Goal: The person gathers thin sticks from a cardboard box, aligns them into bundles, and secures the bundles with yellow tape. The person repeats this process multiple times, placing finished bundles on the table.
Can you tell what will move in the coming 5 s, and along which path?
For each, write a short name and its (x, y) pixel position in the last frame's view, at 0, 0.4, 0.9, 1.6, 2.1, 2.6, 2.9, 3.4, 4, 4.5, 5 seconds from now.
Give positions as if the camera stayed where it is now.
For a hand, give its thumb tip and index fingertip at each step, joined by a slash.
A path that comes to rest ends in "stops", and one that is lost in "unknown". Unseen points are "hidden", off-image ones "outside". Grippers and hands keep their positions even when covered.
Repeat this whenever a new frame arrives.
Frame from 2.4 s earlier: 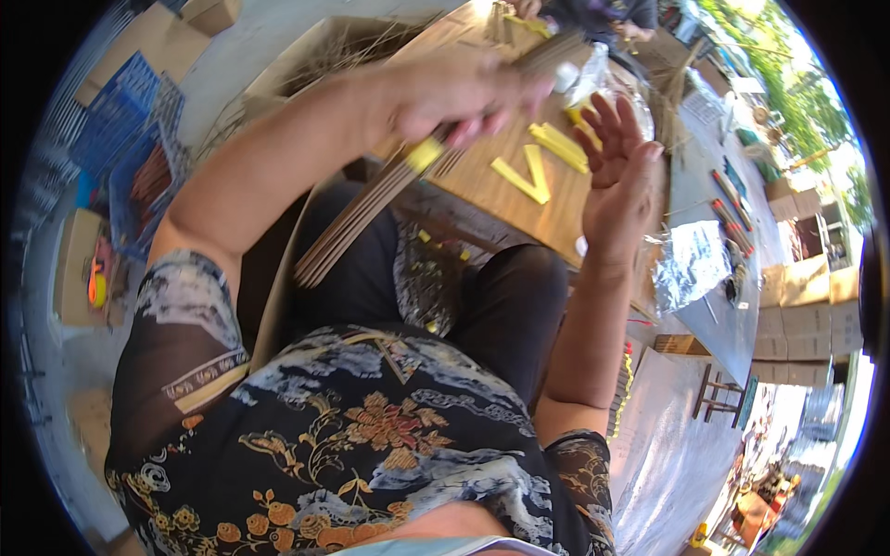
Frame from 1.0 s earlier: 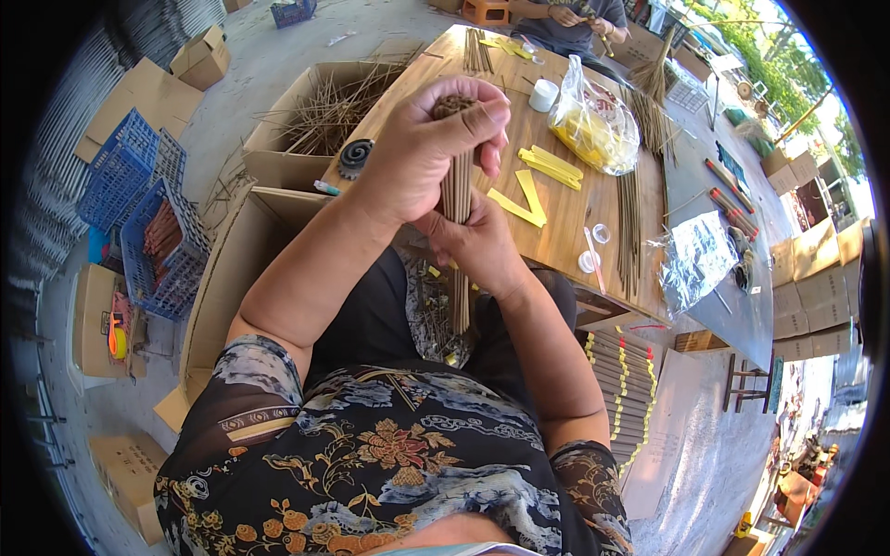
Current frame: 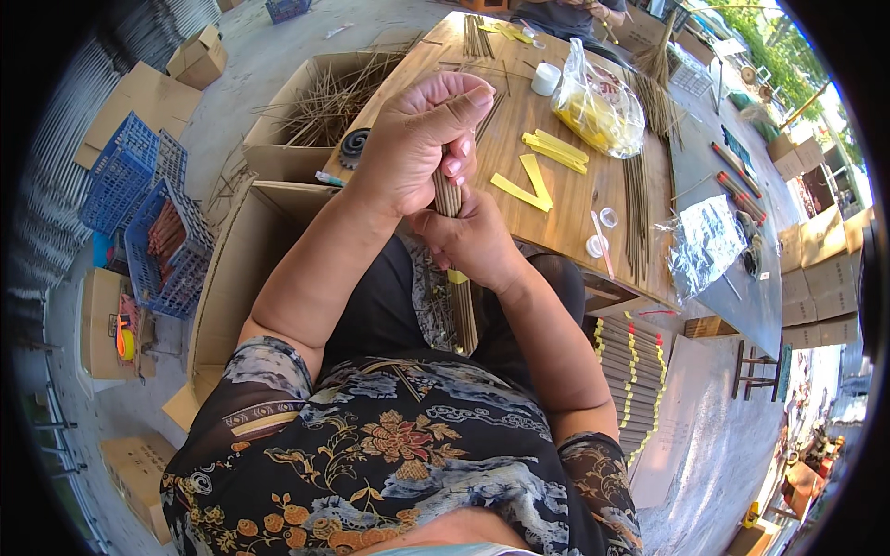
bundle of thin brown sticks: (449, 206) (460, 192) (441, 211) (442, 205) (435, 206) (440, 195) (437, 169) (446, 163) (459, 174) (454, 277) (369, 352)
left hand: (473, 88)/(490, 94) (461, 129)/(445, 96) (464, 122)/(461, 103) (468, 138)/(458, 105) (456, 121)/(459, 95) (456, 114)/(447, 83) (486, 174)/(469, 141) (498, 165)/(485, 189) (500, 182)/(456, 161) (474, 290)/(471, 268) (457, 284)/(466, 307)
right hand: (413, 216)/(418, 225) (432, 203)/(435, 185) (414, 212)/(421, 184) (420, 208)/(422, 185) (416, 216)/(413, 193) (423, 204)/(429, 184) (424, 197)/(424, 183) (419, 208)/(419, 184) (482, 189)/(484, 156) (457, 255)/(472, 254) (457, 262)/(463, 270)

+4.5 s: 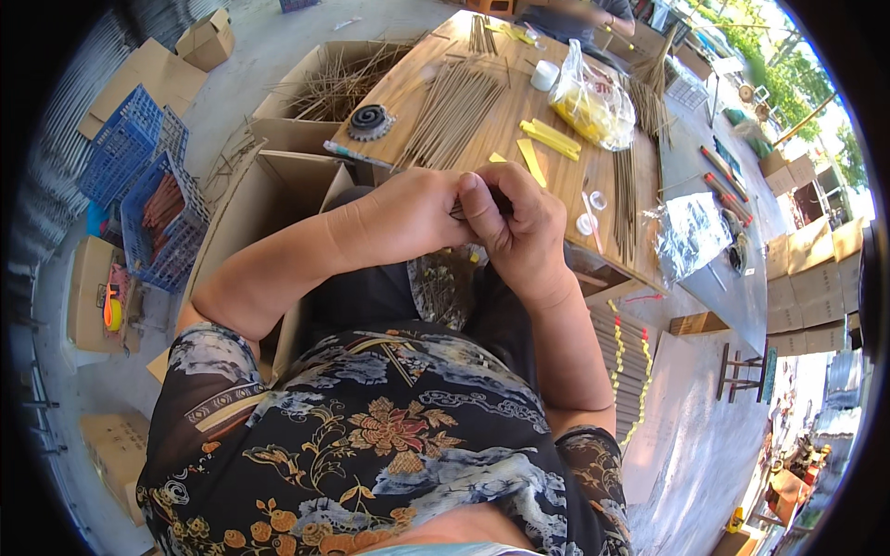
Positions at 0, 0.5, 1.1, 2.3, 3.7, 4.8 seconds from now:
bundle of thin brown sticks: (459, 213) (374, 279) (374, 288) (346, 250) (411, 223) (433, 203)
yellow paper strip: (496, 158) (496, 158) (496, 158) (472, 177) (421, 190) (424, 183)
left hand: (476, 230)/(474, 211) (463, 214)/(468, 244) (440, 218)/(443, 250) (410, 180)/(414, 210) (413, 199)/(430, 220) (424, 206)/(434, 197)
right hand: (465, 186)/(478, 188) (463, 197)/(467, 209) (451, 229)/(448, 206) (481, 192)/(480, 187) (427, 205)/(439, 216) (438, 218)/(440, 225)

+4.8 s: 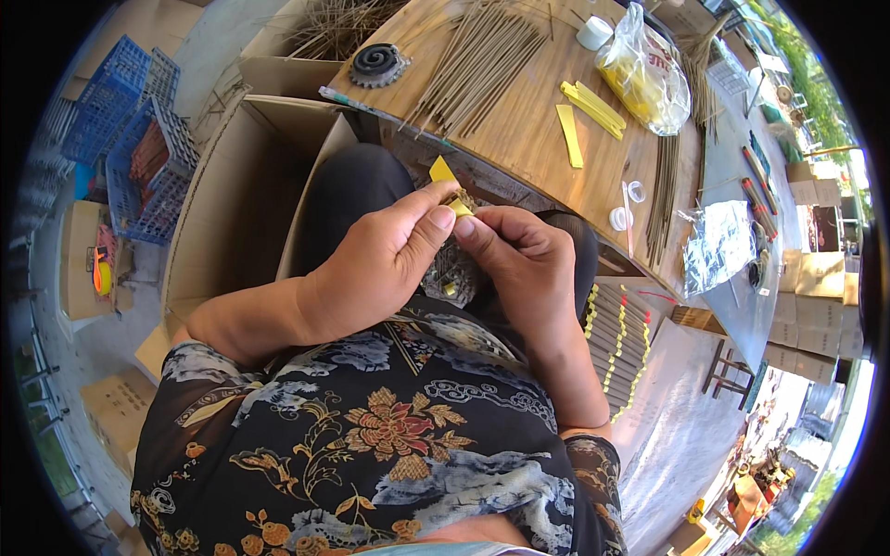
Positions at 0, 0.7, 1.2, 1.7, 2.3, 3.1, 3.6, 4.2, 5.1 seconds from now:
bundle of thin brown sticks: (456, 203) (488, 257) (492, 268) (484, 240) (484, 240) (471, 219) (481, 230) (489, 265) (425, 307)
yellow paper strip: (449, 188) (470, 231) (474, 237) (479, 237) (480, 238) (477, 225) (455, 205) (476, 239) (486, 292)
left hand: (445, 212)/(458, 190) (476, 254)/(483, 204) (483, 263)/(473, 207) (465, 237)/(460, 190) (463, 237)/(468, 201) (460, 227)/(453, 173) (469, 240)/(451, 166) (494, 267)/(474, 198) (475, 267)/(492, 226)
right hand: (461, 227)/(462, 230) (484, 277)/(471, 254) (490, 289)/(477, 262) (472, 264)/(496, 255) (472, 267)/(491, 270) (480, 242)/(504, 241) (480, 249)/(468, 241) (497, 274)/(480, 259) (499, 293)/(490, 278)

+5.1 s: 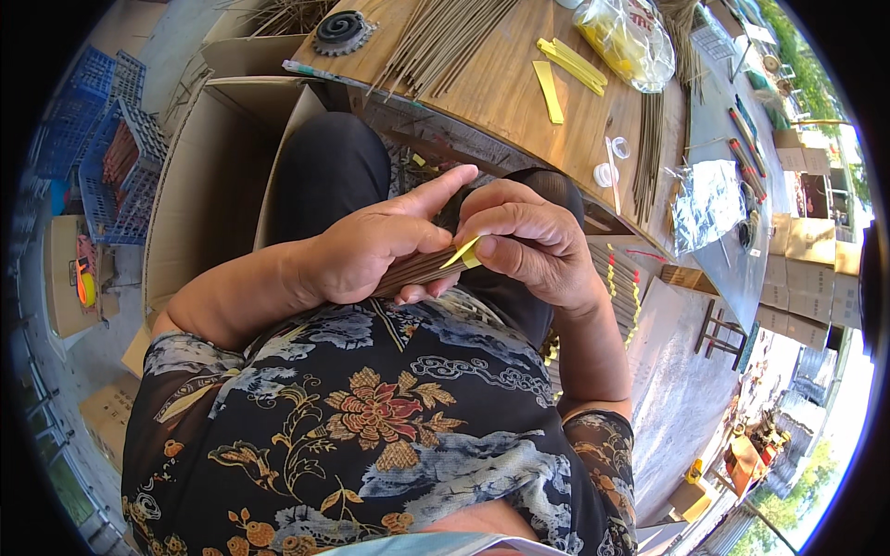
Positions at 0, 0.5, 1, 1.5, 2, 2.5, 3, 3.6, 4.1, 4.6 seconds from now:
bundle of thin brown sticks: (400, 275) (422, 281) (459, 194) (388, 263) (401, 280) (441, 283) (512, 191) (562, 169) (524, 181) (499, 175)
yellow paper strip: (464, 253) (475, 275) (451, 192) (453, 216) (473, 224) (499, 236) (566, 130) (616, 84) (597, 67) (560, 38)
flat pale glue spatula: (612, 174) (612, 174) (612, 174) (612, 174) (612, 174) (612, 174) (615, 164) (643, 149) (559, 128) (530, 93)
left hand: (451, 228)/(469, 184) (481, 235)/(508, 213) (446, 197)/(447, 179) (441, 186)/(463, 206) (458, 197)/(486, 214) (506, 240)/(507, 246) (574, 112)/(562, 115) (605, 58)/(616, 90) (572, 33)/(603, 71) (545, 23)/(590, 49)
right hand: (480, 254)/(468, 238) (497, 268)/(479, 263) (444, 226)/(462, 218) (465, 236)/(465, 225) (485, 238)/(491, 203) (502, 263)/(521, 228) (629, 181)/(637, 178) (649, 198)/(638, 185) (587, 194)/(577, 164) (555, 175)/(580, 134)

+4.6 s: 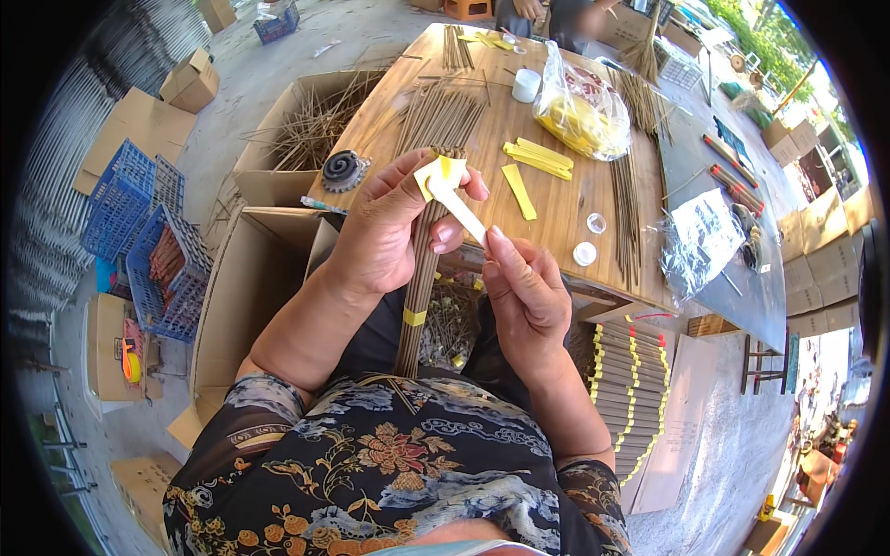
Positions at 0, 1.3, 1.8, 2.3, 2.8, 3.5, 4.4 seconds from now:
bundle of thin brown sticks: (419, 285) (459, 271) (484, 269) (470, 297) (455, 309) (451, 310) (445, 257)
yellow paper strip: (439, 175) (477, 186) (520, 214) (518, 234) (495, 246) (490, 240) (470, 163)
flat pale glue spatula: (460, 211) (586, 234) (584, 240) (588, 248) stops
left hand: (425, 169)/(466, 172) (456, 174)/(492, 184) (507, 199)/(527, 195) (501, 234)/(527, 226) (470, 222)/(524, 239) (469, 212)/(527, 228) (446, 155)/(499, 151)
right hand: (486, 272)/(489, 236) (589, 259)/(585, 261) (594, 257)/(600, 259) (506, 248)/(501, 200) (495, 260)/(493, 211) (501, 244)/(494, 203) (480, 243)/(465, 196)

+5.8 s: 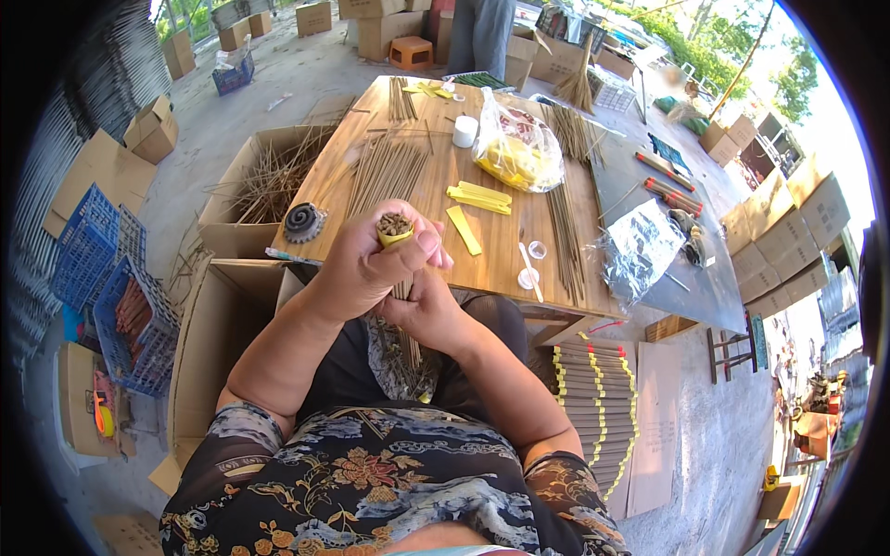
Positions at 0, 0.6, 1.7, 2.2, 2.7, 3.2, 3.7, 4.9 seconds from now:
bundle of thin brown sticks: (402, 286) (404, 278) (399, 242) (397, 278) (394, 240) (448, 242) (313, 288) (354, 309)
yellow paper strip: (394, 238) (398, 246) (400, 234) (397, 262) (395, 237) (598, 264) (421, 333) (421, 433)
left hand: (431, 238)/(427, 241) (433, 236)/(426, 241) (419, 221)/(415, 228) (424, 254)/(420, 266) (423, 230)/(413, 229) (345, 331)/(349, 317) (228, 222)/(240, 229) (311, 176)/(322, 191)
right hand: (370, 302)/(371, 258) (375, 293)/(376, 262) (383, 273)/(398, 248) (378, 298)/(379, 268) (386, 277)/(396, 261) (550, 222)/(545, 225) (408, 317)/(389, 322) (344, 327)/(358, 331)

